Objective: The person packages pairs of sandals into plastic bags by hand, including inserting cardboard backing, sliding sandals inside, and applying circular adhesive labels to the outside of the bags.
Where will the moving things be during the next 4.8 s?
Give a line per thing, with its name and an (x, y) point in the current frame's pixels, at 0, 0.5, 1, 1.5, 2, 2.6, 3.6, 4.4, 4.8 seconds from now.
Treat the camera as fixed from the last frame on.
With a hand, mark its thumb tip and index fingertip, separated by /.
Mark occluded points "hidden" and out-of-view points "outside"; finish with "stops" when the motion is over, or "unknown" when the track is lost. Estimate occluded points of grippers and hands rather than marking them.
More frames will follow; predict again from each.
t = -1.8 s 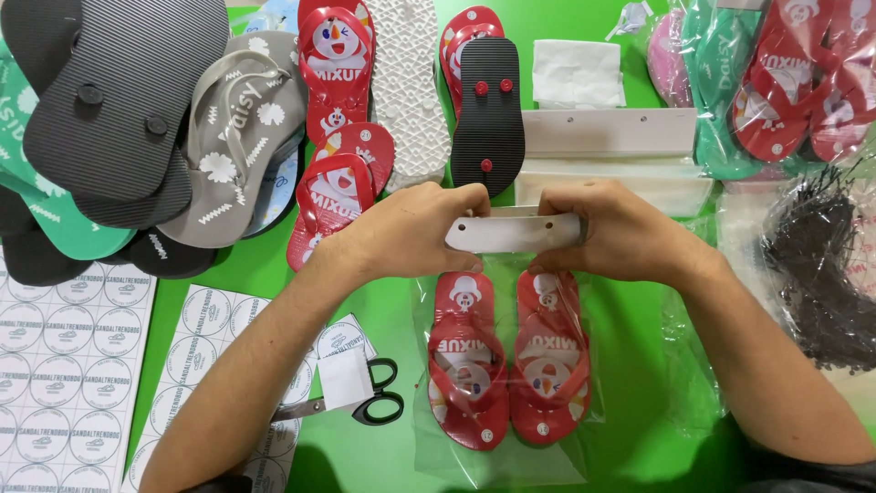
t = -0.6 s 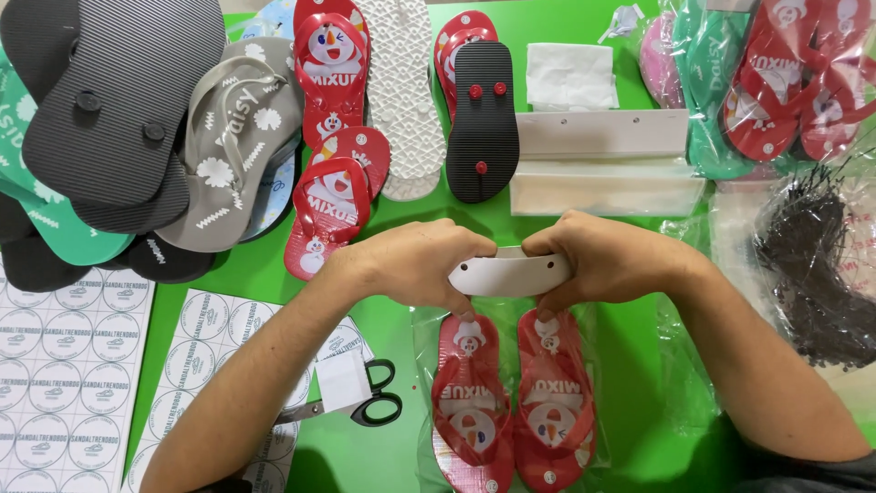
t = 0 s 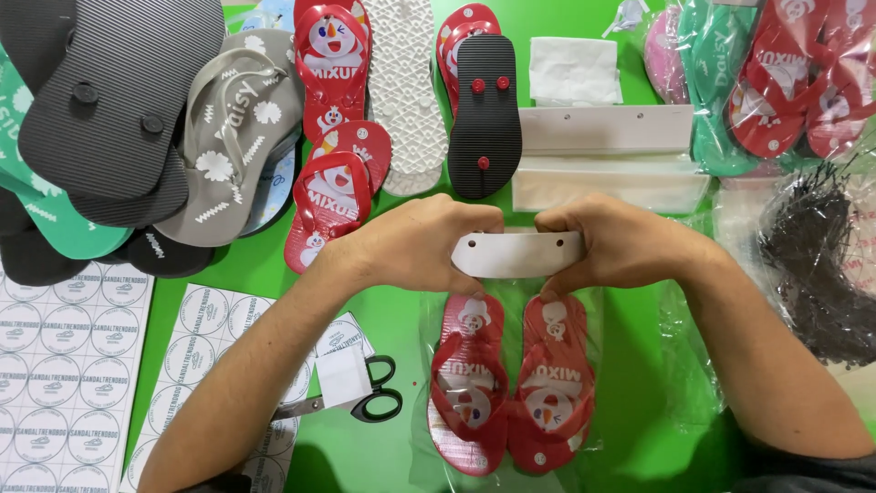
clear plastic bag with white header holding red sandals: (511, 363) (518, 316) (516, 297) (519, 298) (529, 197) (532, 186) (519, 200) (516, 207) (502, 199)
left hand: (477, 294)/(503, 239) (490, 237)/(509, 179) (452, 231)/(416, 233) (447, 247)/(426, 213) (449, 152)/(408, 139) (466, 170)/(457, 148) (492, 162)/(480, 154) (488, 158)/(486, 156) (475, 143)/(470, 140)
right hand: (553, 296)/(549, 264) (559, 257)/(568, 208) (588, 199)/(641, 233) (583, 217)/(619, 242) (634, 118)/(639, 128) (607, 144)/(612, 112) (593, 157)/(602, 142) (602, 153)/(610, 150) (597, 147)/(588, 141)

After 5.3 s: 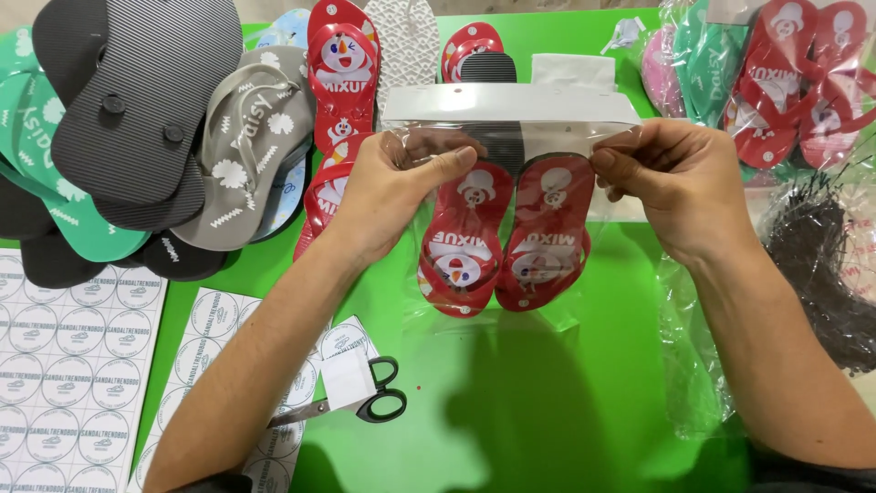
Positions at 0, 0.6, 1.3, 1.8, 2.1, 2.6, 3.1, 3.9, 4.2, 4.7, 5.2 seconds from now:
clear plastic bag with white header holding red sandals: (506, 212) (515, 212) (510, 212) (512, 214) (511, 229) (521, 257) (523, 272) (520, 244) (516, 232) (514, 211) (505, 228)
left hand: (474, 155)/(478, 148) (468, 162)/(465, 146) (465, 174)/(470, 152) (468, 181)/(471, 158) (471, 205)/(475, 169) (465, 258)/(484, 203) (473, 261)/(497, 201) (430, 263)/(443, 240) (422, 197)/(443, 159) (419, 126)/(399, 93) (408, 143)/(421, 109)
right hand: (595, 160)/(602, 148) (596, 163)/(623, 153) (594, 162)/(618, 149) (591, 157)/(624, 152) (601, 156)/(610, 113) (612, 190)/(614, 138) (587, 194)/(592, 151) (628, 177)/(629, 142) (628, 218)/(614, 171) (606, 238)/(639, 260) (624, 203)/(620, 162)

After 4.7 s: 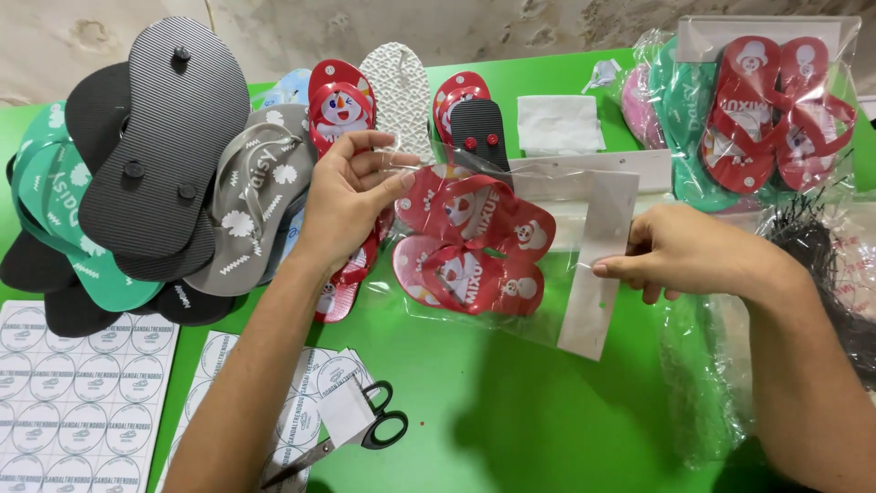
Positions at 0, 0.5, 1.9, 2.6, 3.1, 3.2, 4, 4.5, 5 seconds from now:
clear plastic bag with white header holding red sandals: (504, 249) (497, 265) (484, 325) (496, 322) (500, 334) (500, 334) (500, 334) (499, 315) (499, 315)
small white label with round logo: (345, 412) (345, 412) (346, 415) (419, 377) (506, 337) (499, 329) (569, 293) (602, 284) (620, 287)
left hand: (411, 175)/(391, 146) (402, 190)/(412, 159) (346, 446)/(372, 372) (411, 342)/(411, 360) (500, 304)/(489, 335) (496, 298)/(488, 322) (506, 325)/(500, 327) (606, 431)/(574, 366) (607, 423)/(571, 366)
right hand: (594, 270)/(629, 290) (609, 237)/(603, 197) (505, 330)/(493, 269) (505, 320)/(494, 283) (516, 314)/(493, 279) (517, 314)/(497, 293) (573, 291)/(571, 289) (609, 285)/(608, 267) (626, 292)/(618, 268)

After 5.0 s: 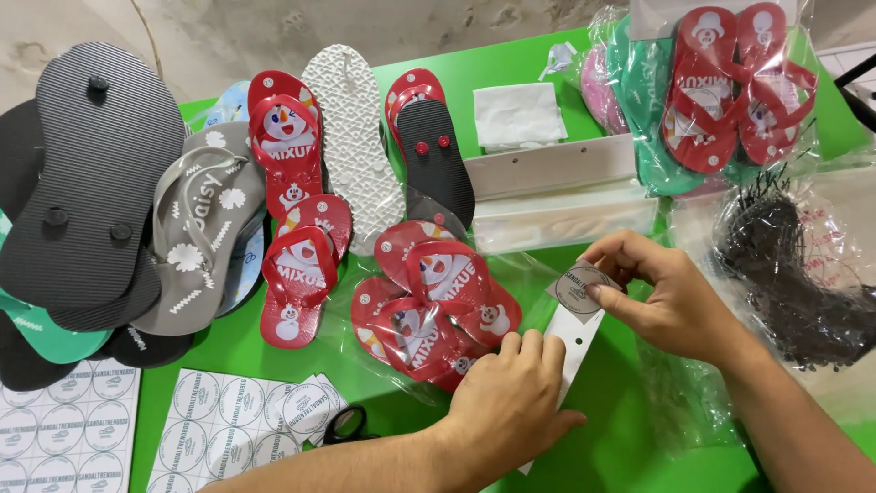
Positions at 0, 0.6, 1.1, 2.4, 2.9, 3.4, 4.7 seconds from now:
small white label with round logo: (582, 290) (593, 302) (596, 370) hidden hidden (534, 296) (467, 288)
left hand: (585, 423)/(544, 369) (570, 420)/(535, 379) (562, 411)/(531, 364) (552, 376)/(549, 389) (537, 340)/(532, 330) (441, 245)/(433, 228) (448, 243)/(445, 229)
right hand: (592, 290)/(583, 266) (607, 295)/(601, 277) (595, 359)/(577, 357) (572, 349)/(519, 325) (554, 330)/(522, 289) (552, 314)/(545, 279) (504, 330)/(476, 291)

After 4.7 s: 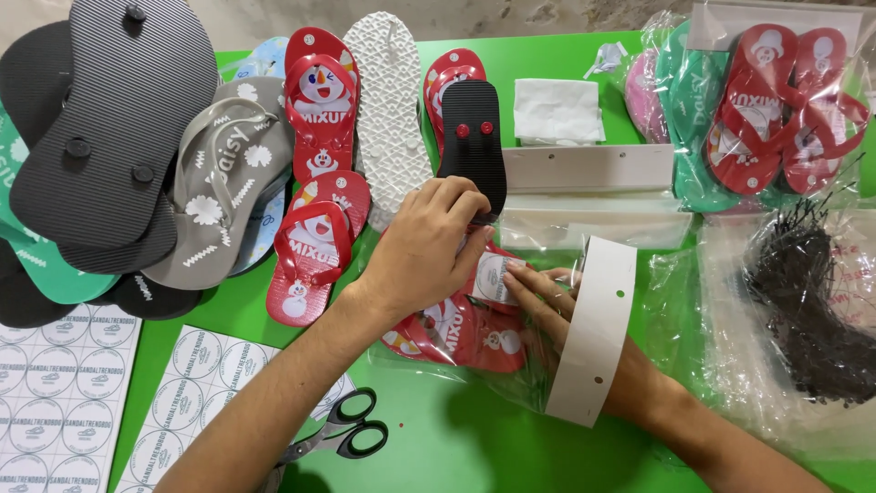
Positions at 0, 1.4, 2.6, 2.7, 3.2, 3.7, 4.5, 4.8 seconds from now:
clear plastic bag with white header holding red sandals: (493, 315) (493, 308) (503, 316) (503, 316) (505, 328) (504, 340) (523, 281) (527, 296)
small white label with round logo: (497, 278) (487, 267) (491, 286) (492, 286) (493, 300) (481, 327) (483, 331) (488, 349)
small black-soled sandal with red plugs: (472, 151) (472, 151) (470, 196) (469, 196) (468, 198) (466, 213) stops
left hand: (486, 229)/(483, 214) (480, 226)/(481, 211) (458, 216)/(474, 224) (458, 219)/(475, 226) (493, 232)/(484, 252) (507, 248)/(494, 267) (435, 237)/(450, 251) (444, 254)/(452, 252)
right hand: (528, 325)/(508, 282) (619, 279)/(605, 277) (617, 266)/(614, 244) (617, 269)/(613, 250) (620, 286)/(617, 271) (629, 284)/(632, 253) (606, 281)/(593, 247) (604, 283)/(595, 243)

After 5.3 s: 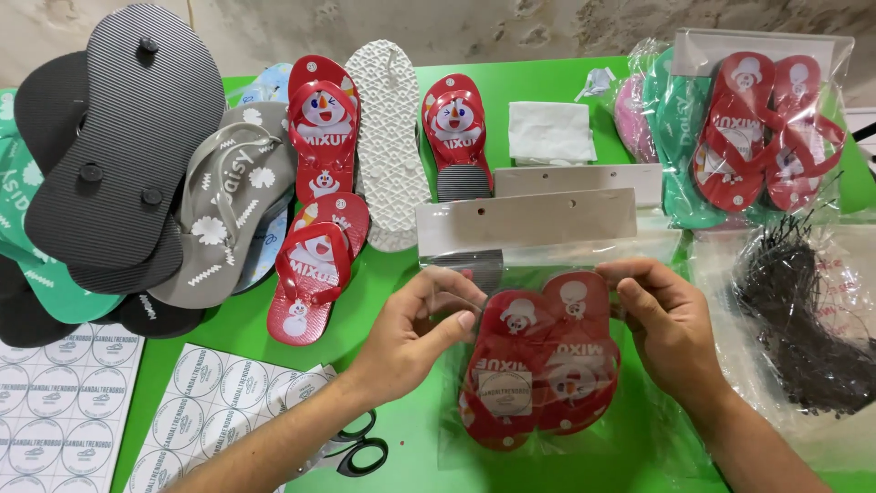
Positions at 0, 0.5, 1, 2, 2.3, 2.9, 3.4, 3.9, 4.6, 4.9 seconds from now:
clear plastic bag with white header holding red sandals: (537, 336) (535, 354) (528, 347) (515, 344) (507, 345) (501, 347) (495, 349) (506, 348) (525, 345) (521, 351)
small white label with round logo: (504, 393) (498, 387) (488, 380) (475, 370) (470, 367) (460, 367) (456, 368) (465, 367) (489, 377) (486, 383)
left hand: (473, 313)/(478, 291) (461, 298)/(459, 294) (454, 294)/(414, 266) (443, 289)/(409, 258) (450, 292)/(411, 255) (450, 290)/(416, 255) (446, 294)/(417, 255) (455, 296)/(404, 255) (481, 328)/(477, 280) (482, 323)/(477, 298)
right hand: (628, 282)/(603, 271) (649, 282)/(635, 278) (646, 280)/(651, 280) (623, 289)/(632, 272) (600, 309)/(618, 273) (598, 310)/(625, 286) (580, 322)/(584, 276) (585, 322)/(586, 281) (603, 301)/(598, 281) (598, 304)/(588, 284)

